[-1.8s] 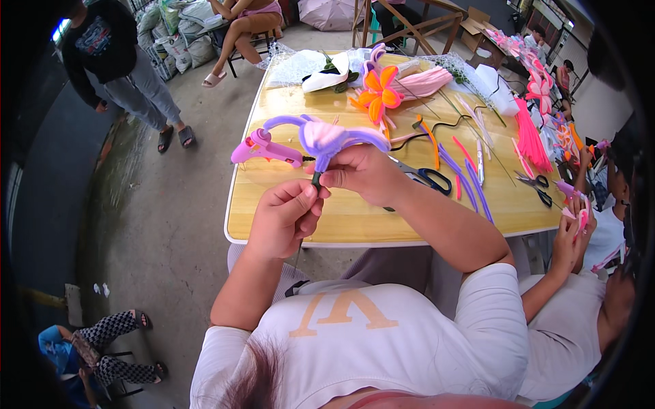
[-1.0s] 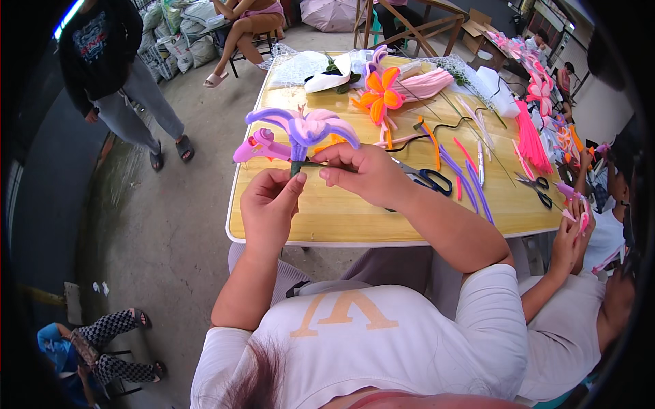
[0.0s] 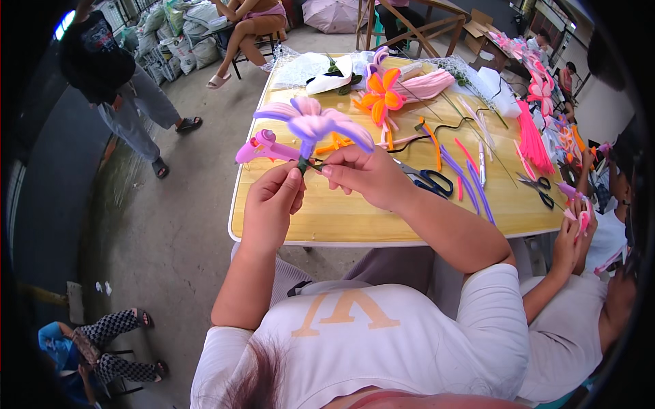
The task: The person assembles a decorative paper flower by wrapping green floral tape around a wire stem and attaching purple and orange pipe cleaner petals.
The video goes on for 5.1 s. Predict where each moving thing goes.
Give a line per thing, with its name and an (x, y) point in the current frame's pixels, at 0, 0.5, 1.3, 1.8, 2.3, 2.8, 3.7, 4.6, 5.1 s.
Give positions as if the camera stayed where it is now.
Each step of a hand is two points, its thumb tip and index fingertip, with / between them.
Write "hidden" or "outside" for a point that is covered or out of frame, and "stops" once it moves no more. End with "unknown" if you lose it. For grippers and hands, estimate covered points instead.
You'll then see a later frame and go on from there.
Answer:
purple and pink pipe cleaner flower on wire stem: (310, 129) (286, 129) (287, 132) (291, 132) (297, 133) (304, 135) (324, 137) (333, 138) (336, 146)
green floral tape roll: (317, 168) (317, 161) (347, 188) (358, 194) (350, 195) (353, 195) (351, 190) (349, 194) (350, 202)
left hand: (296, 173)/(301, 169) (291, 170)/(278, 172) (291, 174)/(276, 174) (293, 173)/(279, 173) (299, 176)/(288, 176) (303, 175)/(301, 166) (308, 176)/(319, 169) (319, 182)/(327, 183) (317, 191)/(330, 200)
right hand: (327, 171)/(320, 171) (331, 166)/(326, 159) (335, 163)/(323, 166) (329, 166)/(321, 166) (328, 163)/(322, 164) (325, 168)/(320, 169) (326, 167)/(323, 160) (326, 174)/(324, 169) (330, 185)/(323, 177)

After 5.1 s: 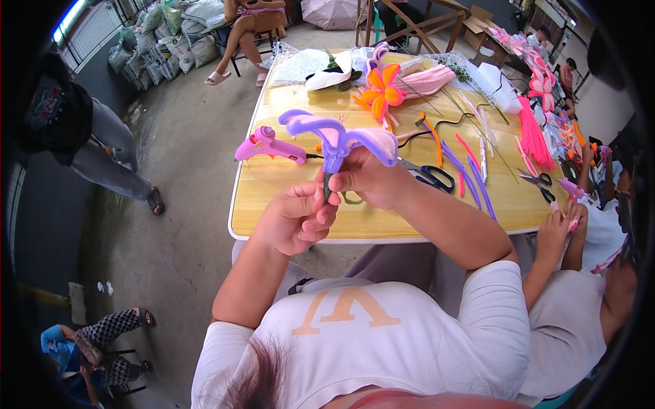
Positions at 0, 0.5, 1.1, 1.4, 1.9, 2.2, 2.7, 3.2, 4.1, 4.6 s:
purple and pink pipe cleaner flower on wire stem: (336, 142) (337, 139) (338, 135) (337, 129) (339, 133) (333, 130) (337, 127) (327, 125) (340, 128) (340, 125)
green floral tape roll: (351, 198) (360, 193) (362, 188) (367, 188) (366, 190) stops
left hand: (317, 187)/(330, 196) (313, 184)/(325, 197) (323, 183)/(328, 181) (326, 181)/(329, 176) (325, 186)/(335, 184) (317, 173)/(328, 174) (322, 171)/(330, 170) (314, 172)/(327, 177) (324, 174)/(330, 173) (327, 171)/(336, 168)
right hand: (331, 181)/(323, 174) (330, 178)/(320, 162) (336, 164)/(318, 131) (334, 157)/(321, 128) (338, 159)/(331, 135) (336, 155)/(322, 134) (336, 152)/(327, 134) (332, 154)/(334, 148) (344, 146)/(337, 130) (346, 143)/(339, 126)

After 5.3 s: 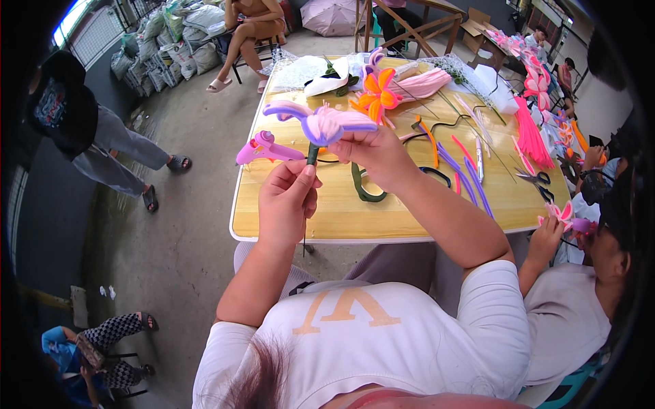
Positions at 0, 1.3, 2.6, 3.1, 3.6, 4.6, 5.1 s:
purple and pink pipe cleaner flower on wire stem: (319, 126) (311, 127) (309, 130) (315, 132) (292, 121) (240, 111) (235, 109)
green floral tape roll: (364, 192) (362, 191) (352, 187) (349, 189) (347, 189) (372, 160) (373, 150)
left hand: (309, 168)/(314, 168) (297, 169)/(315, 170) (300, 169)/(313, 175) (305, 171)/(310, 181) (283, 165)/(295, 169) (234, 154)/(243, 161) unknown
right hand: (333, 146)/(325, 138) (334, 153)/(323, 139) (340, 152)/(337, 147) (340, 160)/(333, 158) (330, 158)/(326, 148) (379, 178)/(378, 163) (370, 175)/(380, 161)

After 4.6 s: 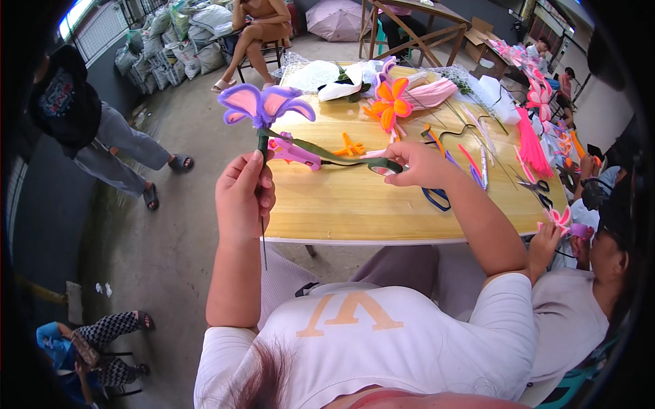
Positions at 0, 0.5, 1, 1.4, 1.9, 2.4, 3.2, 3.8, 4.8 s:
purple and pink pipe cleaner flower on wire stem: (264, 110) (259, 109) (253, 107) (260, 109) (289, 116) (290, 120) (309, 131) (314, 132) (328, 124)
green floral tape roll: (385, 166) (387, 155) (400, 167) (392, 194) (386, 196) (299, 143) (334, 177) (347, 177) (355, 174)
right hand: (392, 183)/(390, 168) (384, 179)/(393, 166) (397, 166)/(397, 154) (390, 210)/(390, 191) (323, 151)/(305, 153) (309, 143)/(299, 141) (321, 150)/(304, 138) (319, 150)/(309, 141) (327, 143)/(327, 125)

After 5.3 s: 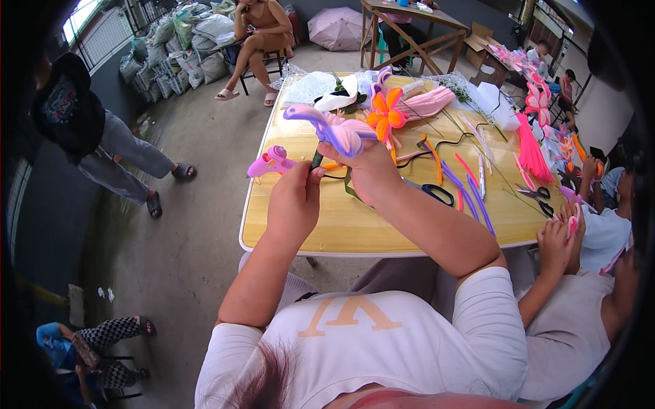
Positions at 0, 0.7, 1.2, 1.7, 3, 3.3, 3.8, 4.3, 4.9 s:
purple and pink pipe cleaner flower on wire stem: (330, 131) (317, 126) (312, 123) (309, 122) (313, 125) (308, 122) (320, 131) (326, 129) (328, 133)
green floral tape roll: (351, 188) (361, 199) (361, 201) (366, 203) (370, 205) stops
left hand: (319, 172)/(315, 169) (304, 166)/(305, 176) (300, 162)/(304, 175) (295, 164)/(307, 175) (304, 169)/(305, 171) (299, 170)/(299, 172) (301, 183)/(316, 187) (316, 180)/(321, 177) (307, 173)/(314, 166)
right hand: (324, 148)/(329, 130) (328, 146)/(322, 139) (327, 145)/(321, 140) (329, 146)/(321, 140) (330, 146)/(324, 138) (330, 146)/(324, 141) (328, 151)/(319, 141) (331, 150)/(327, 136) (330, 153)/(320, 124)

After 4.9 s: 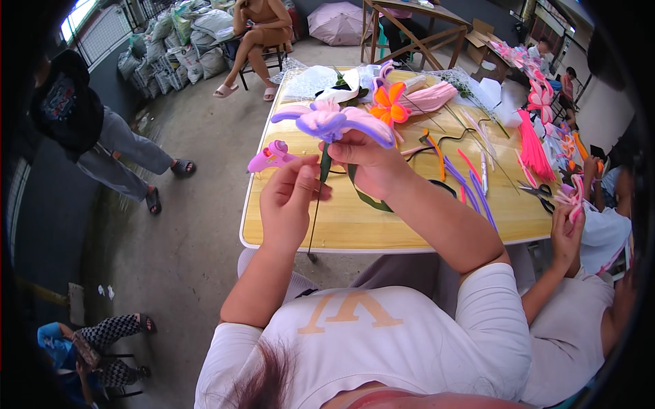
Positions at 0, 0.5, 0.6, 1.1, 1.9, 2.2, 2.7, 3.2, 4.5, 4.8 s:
purple and pink pipe cleaner flower on wire stem: (331, 127) (332, 130) (332, 127) (330, 126) (305, 120) (304, 115) (305, 122) (310, 117) (331, 116) (339, 114)
green floral tape roll: (374, 202) (389, 204) (389, 205) (389, 203) stops
left hand: (309, 168)/(316, 161) (320, 165)/(327, 160) (325, 167)/(333, 161) (324, 162)/(334, 164) (302, 152)/(312, 159) (296, 146)/(305, 147) (302, 150)/(311, 154) (298, 150)/(310, 152) (316, 156)/(326, 158) (327, 162)/(331, 162)
right hand: (333, 148)/(323, 118) (335, 151)/(322, 134) (340, 146)/(327, 129) (334, 152)/(316, 127) (328, 151)/(323, 149) (328, 148)/(324, 145) (327, 149)/(323, 144) (324, 149)/(315, 138) (331, 156)/(317, 130) (335, 142)/(332, 130)

